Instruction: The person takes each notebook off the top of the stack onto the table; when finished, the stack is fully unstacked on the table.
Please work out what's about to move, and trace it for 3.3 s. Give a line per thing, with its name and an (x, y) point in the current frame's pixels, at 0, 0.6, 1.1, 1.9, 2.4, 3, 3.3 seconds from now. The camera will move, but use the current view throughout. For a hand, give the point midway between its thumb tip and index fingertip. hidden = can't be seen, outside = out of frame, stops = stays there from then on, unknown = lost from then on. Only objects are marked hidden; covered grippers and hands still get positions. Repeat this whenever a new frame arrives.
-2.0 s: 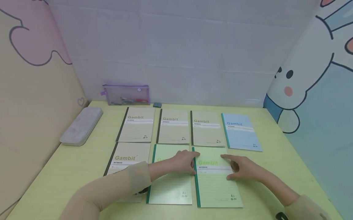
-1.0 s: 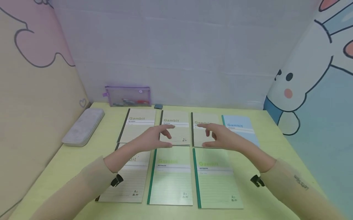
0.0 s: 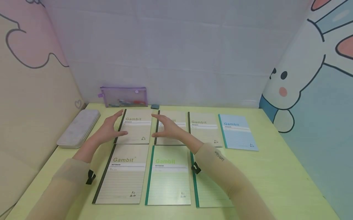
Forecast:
beige notebook with black spine: (134, 126) (134, 126) (135, 126) (139, 115) (152, 105) (176, 100) (194, 102)
left hand: (124, 121) (122, 127) (122, 126) (123, 114) (134, 104) (159, 99) (175, 99)
right hand: (151, 125) (145, 132) (144, 133) (153, 116) (168, 102) (192, 97) (209, 99)

